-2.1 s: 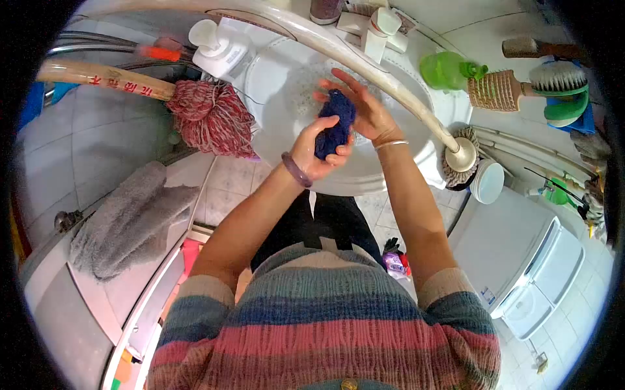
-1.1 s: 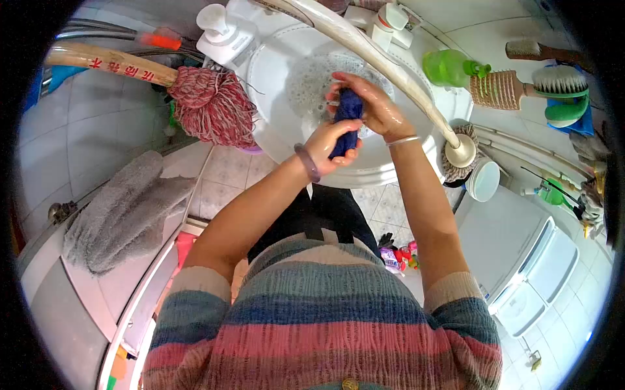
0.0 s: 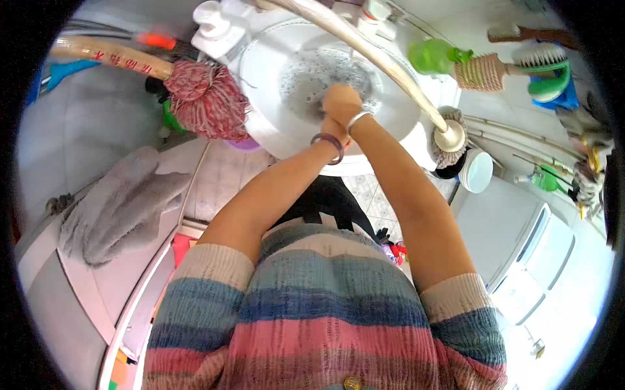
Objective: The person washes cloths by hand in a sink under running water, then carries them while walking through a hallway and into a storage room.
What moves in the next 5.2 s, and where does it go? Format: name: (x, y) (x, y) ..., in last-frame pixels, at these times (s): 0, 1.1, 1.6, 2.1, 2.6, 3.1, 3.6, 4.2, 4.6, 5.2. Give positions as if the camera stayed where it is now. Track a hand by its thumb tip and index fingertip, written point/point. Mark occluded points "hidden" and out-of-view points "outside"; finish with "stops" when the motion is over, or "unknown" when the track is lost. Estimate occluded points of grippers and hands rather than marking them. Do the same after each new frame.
grey cloth: hidden (335, 103) (320, 105) (321, 100) (319, 89) (315, 98) (317, 93) (316, 88) (302, 87) (325, 108)
left hand: (353, 118)/(352, 115) (320, 91)/(309, 78) (370, 32)/(388, 6) (317, 59)/(315, 60) (314, 62)/(323, 63) (312, 63)/(311, 72) (310, 62)/(318, 66) (307, 59)/(314, 73) (303, 73)/(316, 73) (328, 83)/(319, 70)
right hand: (329, 98)/(333, 101) (414, 164)/(430, 143) (328, 104)/(331, 86) (327, 101)/(328, 88) (323, 75)/(329, 64) (332, 89)/(334, 82) (319, 77)/(324, 68) (322, 92)/(324, 74) (308, 77)/(311, 71) (335, 82)/(341, 77)

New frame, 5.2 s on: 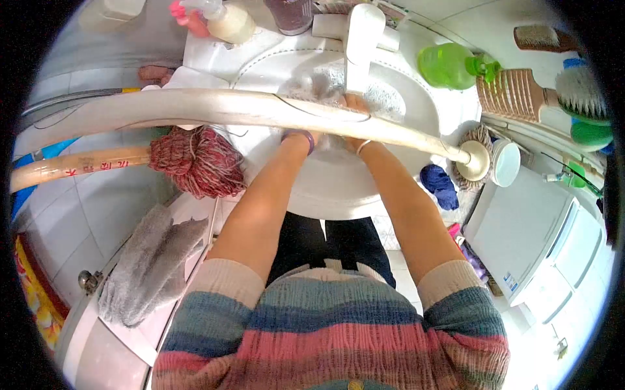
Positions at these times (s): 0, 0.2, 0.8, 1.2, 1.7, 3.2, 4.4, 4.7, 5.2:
grey cloth: (330, 142) (331, 139) (333, 124) (342, 132) (327, 148) (350, 145) (350, 171) (349, 178) (336, 172)
left hand: (328, 113)/(317, 96) (325, 117)/(316, 104) (316, 96)/(336, 106) (308, 112)/(335, 143) (333, 148)/(343, 142) (359, 160)/(352, 148) (373, 195)/(376, 198) (358, 224)/(359, 219) (341, 206)/(343, 198)
right hand: (337, 110)/(344, 101) (346, 111)/(351, 102) (344, 134)/(345, 112) (358, 147)/(368, 127) (365, 165)/(358, 137) (368, 146)/(354, 114) (346, 122)/(350, 141) (314, 132)/(324, 151) (308, 130)/(315, 148)

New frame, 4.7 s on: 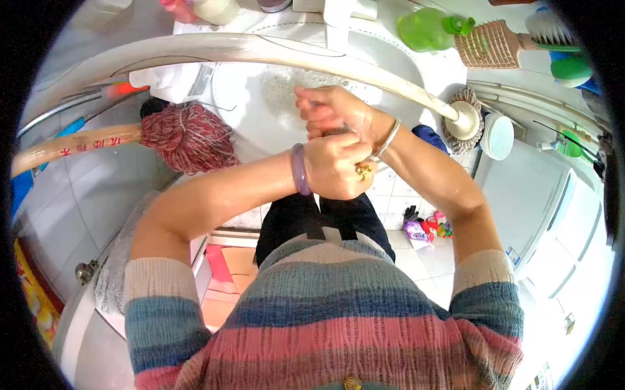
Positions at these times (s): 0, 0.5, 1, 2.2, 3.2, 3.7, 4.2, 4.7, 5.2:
dark blue cloth: (430, 138) (430, 138) (430, 138) (430, 138) (430, 138) (430, 138) (430, 138) (438, 153) (395, 169)
grey cloth: (336, 131) (325, 134) (331, 114) hidden (352, 149) (327, 145) (345, 129) (448, 221) (440, 210)
left hand: (350, 179)/(350, 173) (333, 171)/(334, 162) (344, 149)/(352, 148) (303, 103)/(325, 88) (349, 203)/(350, 196) (328, 179)/(327, 173) (328, 168)/(329, 166) (429, 170)/(448, 156) (408, 197)/(413, 189)
right hand: (297, 90)/(308, 105) (293, 94)/(302, 110) (340, 74)/(339, 85) (299, 202)/(315, 183) (307, 102)/(319, 120) (295, 113)/(302, 126) (328, 120)/(324, 125) (467, 224)/(460, 208) (449, 214)/(444, 197)

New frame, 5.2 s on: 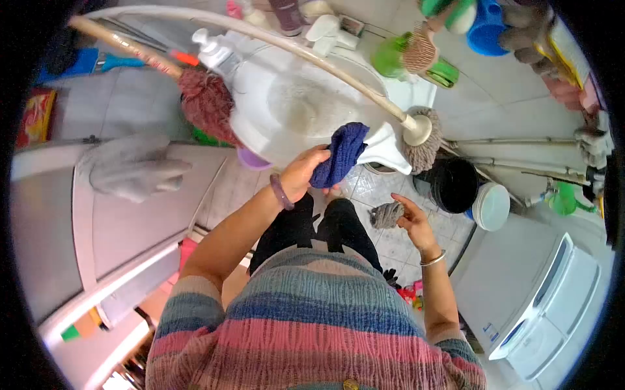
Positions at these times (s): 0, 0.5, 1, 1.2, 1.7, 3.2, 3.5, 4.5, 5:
dark blue cloth: (340, 155) (155, 257) (139, 306) (147, 305) (143, 330) outside (159, 387) (151, 387) (141, 389)
grey cloth: (387, 214) (214, 255) (149, 308) (156, 296) hidden (179, 387) (162, 379) (148, 375) (134, 381)
left hand: (329, 151)/(342, 156) (170, 252)/(167, 236) (156, 308)/(155, 302) (167, 309)/(167, 309) (140, 348)/(135, 335) outside (163, 385)/(162, 383) outside outside
right hand: (397, 221)/(393, 201) (207, 252)/(194, 235) (134, 301)/(133, 298) (139, 294)/(140, 294) (134, 319)/(143, 321) outside (159, 379)/(158, 378) (140, 378)/(141, 375) (132, 384)/(133, 383)

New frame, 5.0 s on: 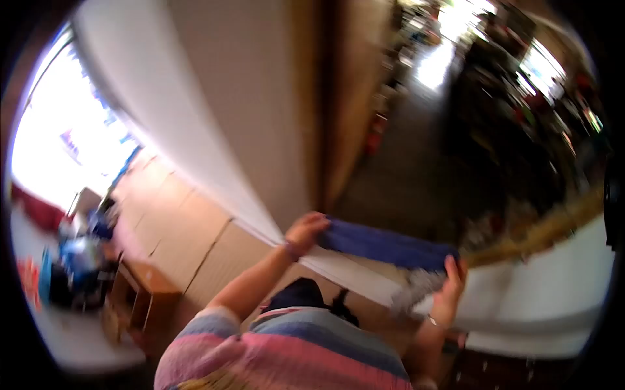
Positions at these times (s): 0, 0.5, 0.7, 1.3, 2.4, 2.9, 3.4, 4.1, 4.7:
dark blue cloth: (388, 246) (413, 152) (422, 147) (453, 113) (491, 93) (491, 95) (501, 126) (529, 130) (538, 134)
grey cloth: (416, 290) (454, 161) (455, 162) (484, 130) hidden (498, 100) (514, 118) (533, 142) (546, 149)
left hand: (324, 223)/(325, 220) (373, 135)/(374, 134) (385, 133)/(385, 131) (420, 93)/(423, 91) (488, 101)/(491, 104) (496, 99)/(498, 100) (505, 131)/(506, 133) (532, 135)/(534, 137) (542, 138)/(543, 139)
right hand: (451, 258)/(451, 251) (462, 146)/(457, 147) (458, 144)/(457, 146) (483, 124)/(482, 126) (481, 87)/(480, 84) (501, 97)/(501, 97) (515, 120)/(517, 120) (533, 148)/(533, 148) (551, 153)/(551, 154)

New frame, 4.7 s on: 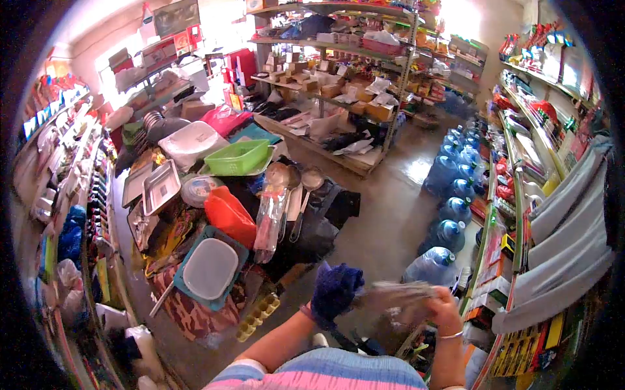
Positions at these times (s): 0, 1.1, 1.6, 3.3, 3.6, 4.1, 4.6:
dark blue cloth: (335, 292) (330, 267) (336, 271) (369, 278) (350, 279) (358, 284) (355, 271)
grey cloth: (398, 300) (408, 261) (408, 236) (385, 250) (382, 268) (387, 253) (373, 243)
left hand: (360, 289)/(362, 281) (352, 264)/(356, 266) (358, 273)/(355, 271) (380, 269)/(383, 262) (371, 280)/(369, 262) (351, 288)/(358, 280) (332, 269)/(349, 266)
right hand: (424, 299)/(420, 293) (412, 261)/(413, 260) (429, 217)/(428, 219) (390, 249)/(378, 248) (373, 270)/(365, 264) (388, 267)/(383, 248) (369, 267)/(364, 239)

